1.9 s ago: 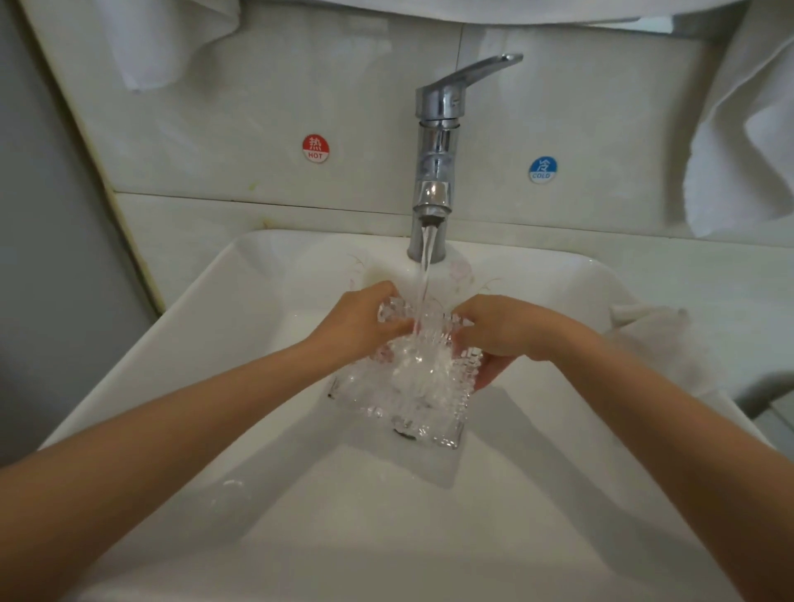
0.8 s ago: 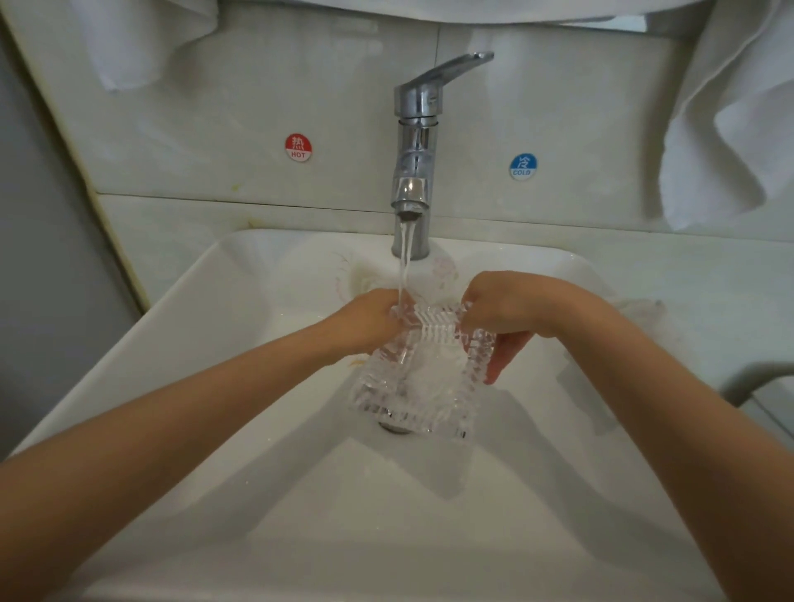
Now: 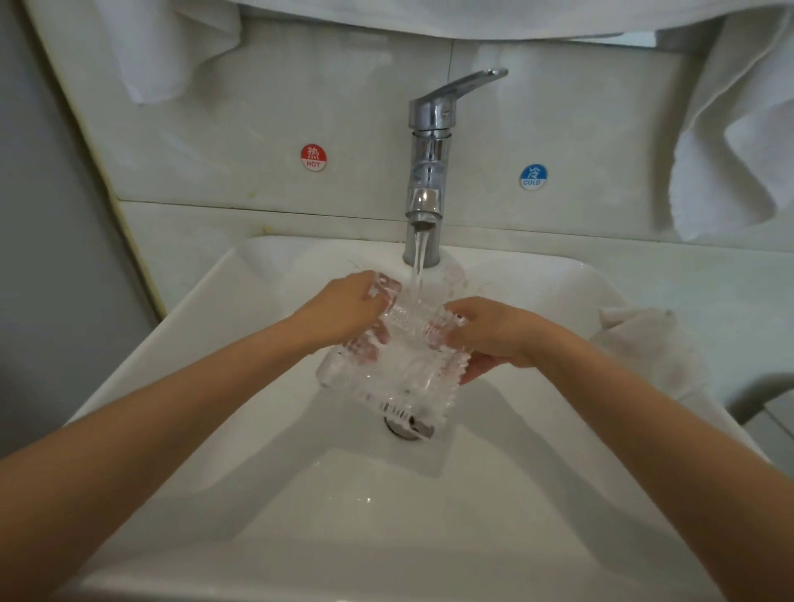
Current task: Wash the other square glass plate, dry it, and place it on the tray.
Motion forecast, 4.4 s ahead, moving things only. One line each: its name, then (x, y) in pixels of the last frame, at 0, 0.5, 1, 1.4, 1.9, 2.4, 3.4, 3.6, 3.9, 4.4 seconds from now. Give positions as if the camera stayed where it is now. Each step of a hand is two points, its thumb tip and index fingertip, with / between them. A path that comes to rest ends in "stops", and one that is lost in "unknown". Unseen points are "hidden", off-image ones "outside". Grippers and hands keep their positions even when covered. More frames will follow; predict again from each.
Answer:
square glass plate: (398, 356) (379, 353) (381, 330) (386, 338) (409, 323) (423, 318) (422, 321) (424, 316) (419, 327) (421, 318)
left hand: (386, 295)/(387, 300) (374, 279)/(365, 276) (371, 265)/(366, 256) (376, 274)/(373, 270) (379, 278)/(384, 274) (390, 330)/(381, 334) (383, 388)/(445, 339) (400, 391)/(423, 320) (385, 390)/(441, 337) (396, 371)/(382, 334)
right hand: (445, 346)/(430, 328) (419, 336)/(413, 345) (375, 399)/(373, 389) (404, 368)/(405, 348) (444, 281)/(445, 278) (464, 285)/(465, 273) (451, 304)/(444, 290) (451, 299)/(448, 288) (448, 303)/(443, 291) (447, 304)/(449, 283)

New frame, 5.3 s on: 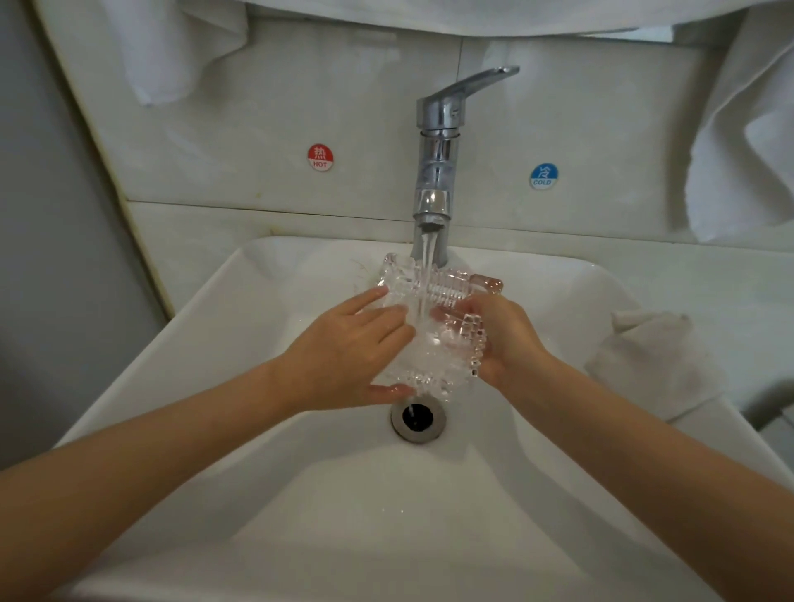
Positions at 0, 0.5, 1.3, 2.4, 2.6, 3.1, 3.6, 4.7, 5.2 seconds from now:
square glass plate: (427, 325) (425, 318) (424, 327) (420, 325) (412, 325) (410, 326) (405, 331) (400, 340) (391, 332)
left hand: (412, 389)/(392, 343) (409, 389)/(431, 362) (422, 359)/(385, 356) (423, 313)/(420, 295) (429, 309)/(413, 305) (417, 293)/(406, 295) (421, 300)/(402, 303) (399, 261)/(386, 314) (380, 260)/(346, 306)
right hand: (453, 316)/(444, 298) (456, 319)/(448, 299) (454, 326)/(438, 299) (460, 285)/(461, 296) (454, 265)/(465, 302) (443, 254)/(455, 295) (429, 258)/(429, 299) (430, 272)/(431, 304) (419, 265)/(415, 304)

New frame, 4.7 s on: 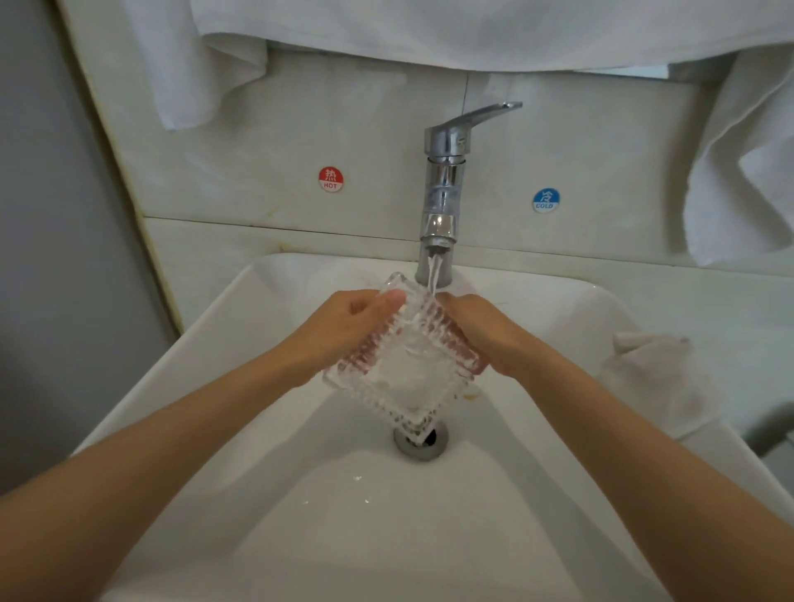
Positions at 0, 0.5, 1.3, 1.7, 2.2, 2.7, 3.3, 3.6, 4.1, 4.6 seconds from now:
square glass plate: (404, 357) (396, 349) (400, 357) (392, 329) (397, 349) (405, 351) (401, 354) (394, 337) (399, 334) (399, 357)
left hand: (406, 281)/(391, 332) (387, 281)/(354, 323) (398, 285)/(386, 333) (343, 255)/(359, 302) (360, 262)/(379, 313) (357, 281)/(371, 329) (356, 281)/(367, 330) (334, 282)/(351, 314) (331, 269)/(347, 297) (357, 277)/(372, 322)
right hand: (435, 291)/(435, 323) (424, 285)/(419, 322) (414, 267)/(405, 307) (439, 314)/(424, 326) (434, 272)/(422, 318) (441, 293)/(431, 334) (420, 279)/(410, 313) (440, 279)/(432, 313) (454, 290)/(429, 318) (403, 276)/(393, 279)

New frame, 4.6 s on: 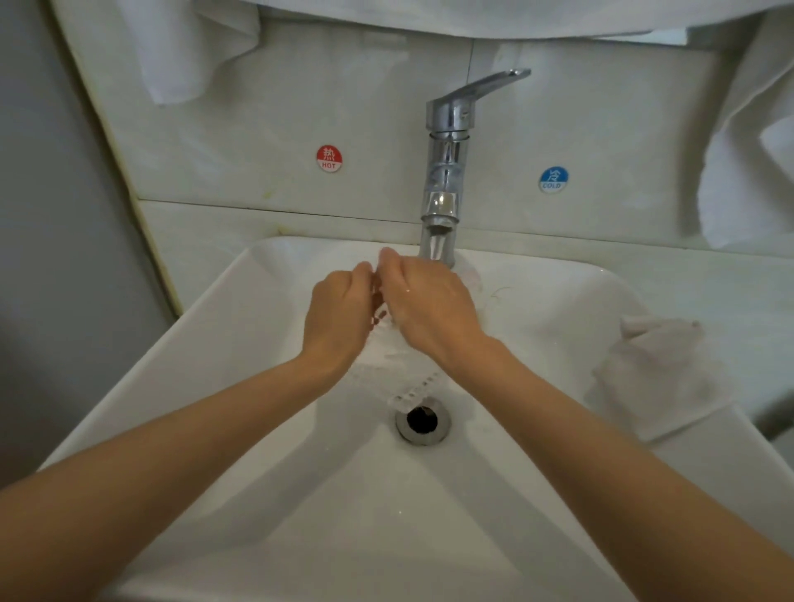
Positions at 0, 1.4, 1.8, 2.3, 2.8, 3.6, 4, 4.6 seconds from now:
square glass plate: (399, 341) (401, 339) (414, 331) (410, 329) (410, 326) (402, 323) (401, 320) (402, 327)
left hand: (357, 260)/(372, 306) (351, 268)/(368, 305) (399, 275)/(416, 300) (385, 271)/(416, 298) (375, 269)/(405, 291) (368, 269)/(397, 293) stops
right hand: (404, 258)/(394, 262) (462, 291)/(448, 299) (471, 281)/(442, 298) (367, 376)/(374, 291) (401, 360)/(402, 280) (398, 379)/(394, 295) (397, 388)/(389, 308) (448, 337)/(453, 277)

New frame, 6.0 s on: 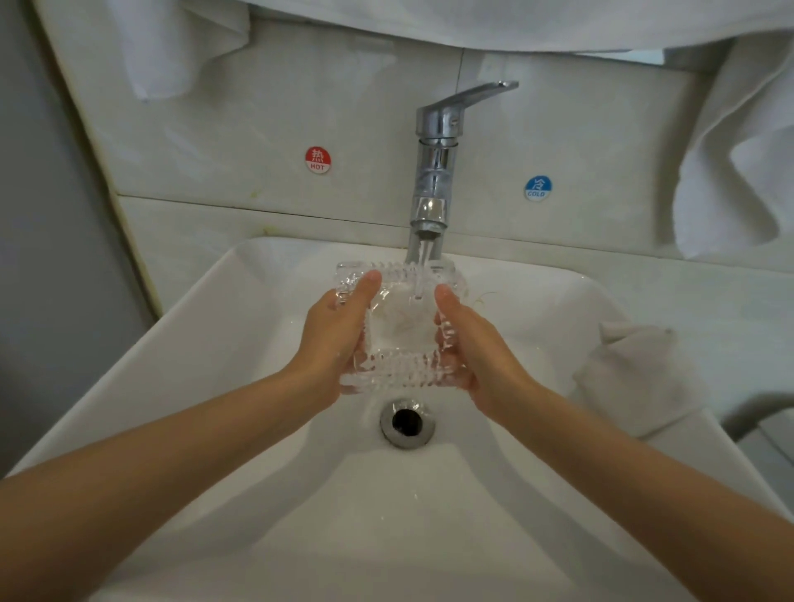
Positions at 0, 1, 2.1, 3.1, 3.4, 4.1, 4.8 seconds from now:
square glass plate: (401, 324) (378, 321) (410, 349) (417, 359) (447, 354) (445, 354) (438, 361)
left hand: (373, 266)/(372, 304) (355, 260)/(350, 301) (393, 268)/(395, 288) (402, 269)/(395, 316) (432, 338)/(450, 287) (426, 354)/(450, 296) (424, 345)/(434, 310)
right hand: (434, 288)/(426, 317) (396, 327)/(392, 305) (420, 288)/(438, 308) (434, 312)/(442, 329) (478, 307)/(482, 317) (478, 312)/(481, 319) (474, 316)/(478, 325)

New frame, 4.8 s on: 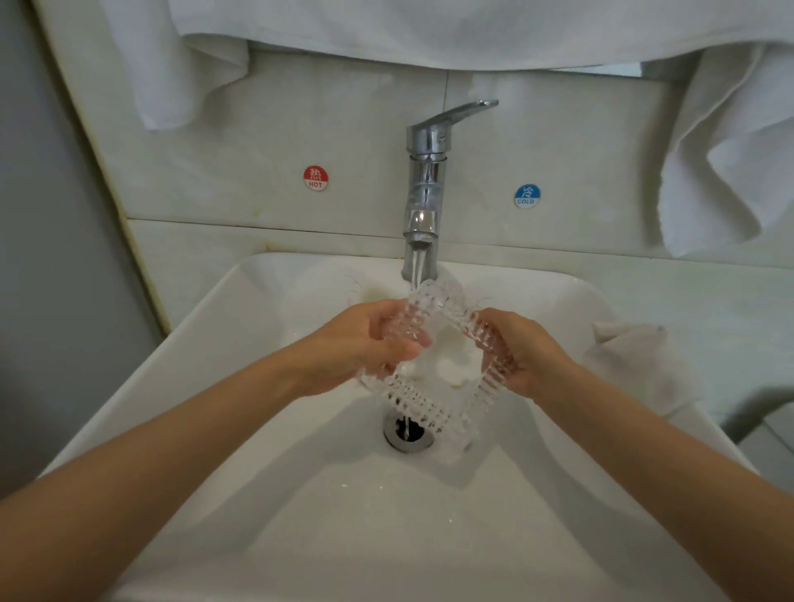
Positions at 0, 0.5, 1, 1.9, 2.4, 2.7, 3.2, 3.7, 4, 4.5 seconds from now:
square glass plate: (437, 365) (408, 348) (401, 351) (445, 373) (469, 343) (464, 339) (459, 321) (452, 332) (456, 334) (447, 366)
left hand: (421, 350)/(431, 316) (420, 306)/(382, 316) (422, 311)/(373, 318) (458, 401)/(435, 356) (441, 351)/(429, 361) (434, 368)/(447, 346) (417, 342)/(418, 334) (435, 352)/(419, 340) (430, 349)/(443, 322) (420, 335)/(426, 326)
right hand: (470, 321)/(474, 329) (453, 251)/(443, 263) (475, 100)/(470, 121) (464, 356)/(456, 370) (509, 358)/(481, 325) (506, 363)/(473, 336) (491, 323)/(474, 307) (491, 343)/(484, 339) (483, 356)/(469, 343) (485, 418)/(471, 389)

